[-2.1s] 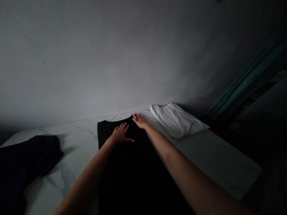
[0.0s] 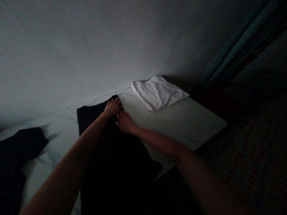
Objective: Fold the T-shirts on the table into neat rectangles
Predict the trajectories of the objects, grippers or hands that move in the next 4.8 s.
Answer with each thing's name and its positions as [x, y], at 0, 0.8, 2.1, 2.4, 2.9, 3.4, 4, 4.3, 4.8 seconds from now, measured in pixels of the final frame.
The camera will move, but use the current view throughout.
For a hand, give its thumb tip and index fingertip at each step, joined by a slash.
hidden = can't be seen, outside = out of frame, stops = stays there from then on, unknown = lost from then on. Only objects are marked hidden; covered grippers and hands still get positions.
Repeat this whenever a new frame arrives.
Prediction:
black T-shirt: [112, 160] [112, 168] [109, 163] [110, 163] [110, 165] [110, 161] [112, 162] [111, 162] [114, 161]
left hand: [121, 108]/[123, 104] [136, 176]/[140, 162] [143, 159]/[145, 159] [142, 168]/[142, 167] [150, 209]/[152, 183] [134, 181]/[138, 180] [137, 153]/[140, 151] [133, 163]/[137, 160] [121, 131]/[126, 123]
right hand: [117, 123]/[118, 114] [151, 162]/[150, 161] [159, 175]/[154, 167] [158, 170]/[150, 166] [151, 181]/[145, 177] [150, 183]/[146, 182] [152, 182]/[147, 180] [152, 180]/[146, 178] [134, 161]/[128, 144]

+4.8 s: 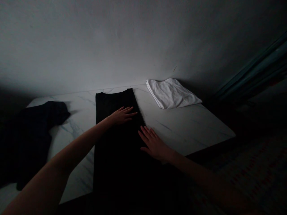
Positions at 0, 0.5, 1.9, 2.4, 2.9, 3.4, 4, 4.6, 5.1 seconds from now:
black T-shirt: [122, 143] [123, 141] [112, 135] [115, 108] [116, 108] [115, 109] [114, 108] [112, 112] [118, 126]
left hand: [131, 119]/[137, 114] [120, 157]/[124, 138] [86, 165]/[93, 162] [100, 93]/[100, 93] [100, 99]/[98, 93] [107, 99]/[106, 94] [114, 106]/[110, 99] [101, 121]/[95, 118] [100, 132]/[96, 126]
right hand: [139, 147]/[137, 131] [153, 169]/[143, 156] [148, 142]/[145, 142] [128, 90]/[129, 90] [133, 93]/[132, 90] [125, 96]/[125, 92] [117, 102]/[120, 97] [136, 110]/[139, 107] [143, 121]/[145, 118]

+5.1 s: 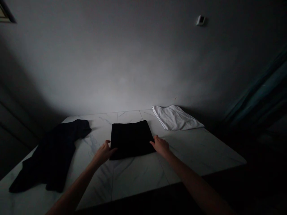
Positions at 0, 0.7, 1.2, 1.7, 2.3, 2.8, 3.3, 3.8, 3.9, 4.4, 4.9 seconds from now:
black T-shirt: [131, 140] [138, 135] [183, 116] [173, 109] [175, 112] [175, 115] [173, 115] [170, 115] stops
navy blue T-shirt: [53, 154] [53, 154] [53, 154] [53, 154] [53, 154] [53, 154] [53, 154] [53, 154] [48, 158] [64, 158] [116, 159]
left hand: [114, 146]/[111, 141] [127, 123]/[126, 124] [164, 107]/[161, 109] [160, 111]/[155, 108] [168, 120]/[163, 117] [170, 114]/[165, 110] unknown
right hand: [151, 140]/[153, 137] [149, 126]/[151, 124] [192, 107]/[189, 108] unknown

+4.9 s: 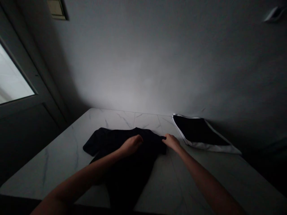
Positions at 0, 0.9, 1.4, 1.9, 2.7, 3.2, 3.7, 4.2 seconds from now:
navy blue T-shirt: [128, 160] [131, 155] [153, 127] [156, 130] [157, 123] [158, 128] [160, 124] [155, 125]
left hand: [140, 143]/[142, 143] [119, 123]/[115, 120] [138, 90]/[132, 91] [153, 116]/[150, 116] [155, 117]/[155, 115] [156, 125]/[157, 117] [154, 117]/[155, 117] [135, 112]/[133, 113]
right hand: [163, 140]/[163, 139] [152, 121]/[154, 125] [177, 90]/[178, 94] [151, 117]/[152, 115] [163, 115]/[158, 115] [163, 117]/[165, 117] [161, 116]/[161, 115] [177, 104]/[177, 107]

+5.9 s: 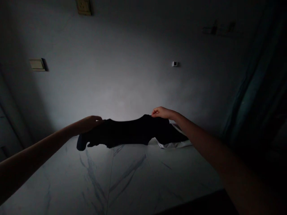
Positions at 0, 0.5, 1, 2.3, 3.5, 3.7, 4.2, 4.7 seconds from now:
navy blue T-shirt: [126, 131] [113, 153] [123, 165] [120, 167] [117, 152] [116, 152] [117, 153] [123, 154]
left hand: [103, 121]/[102, 125] [103, 122]/[102, 125] [110, 136]/[109, 137] [117, 154]/[118, 151] [114, 155]/[114, 155] [114, 156]/[114, 155] [119, 163]/[116, 154] [124, 181]/[129, 176]
right hand: [151, 115]/[152, 116] [146, 112]/[148, 113] [139, 133]/[139, 134] [147, 143]/[147, 142] [130, 160]/[129, 157] [118, 165]/[122, 159] [131, 150]/[128, 147] [159, 172]/[156, 172]

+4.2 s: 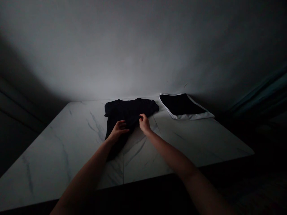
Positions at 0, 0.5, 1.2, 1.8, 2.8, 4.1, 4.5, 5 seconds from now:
navy blue T-shirt: [126, 121] [133, 123] [136, 130] [136, 134] [135, 136] [130, 133] [130, 134] [134, 135]
left hand: [129, 130]/[125, 122] [136, 147]/[140, 143] [99, 161]/[106, 162] [132, 141]/[138, 133] [126, 114]/[123, 108] [111, 103]/[111, 103] [106, 113]/[104, 113] [99, 113]/[96, 114]
right hand: [140, 119]/[137, 115] [171, 141]/[168, 141] [177, 146]/[172, 147] [146, 135]/[141, 128] [140, 111]/[143, 107] [120, 103]/[118, 98] [116, 104]/[115, 104] [107, 121]/[106, 114]

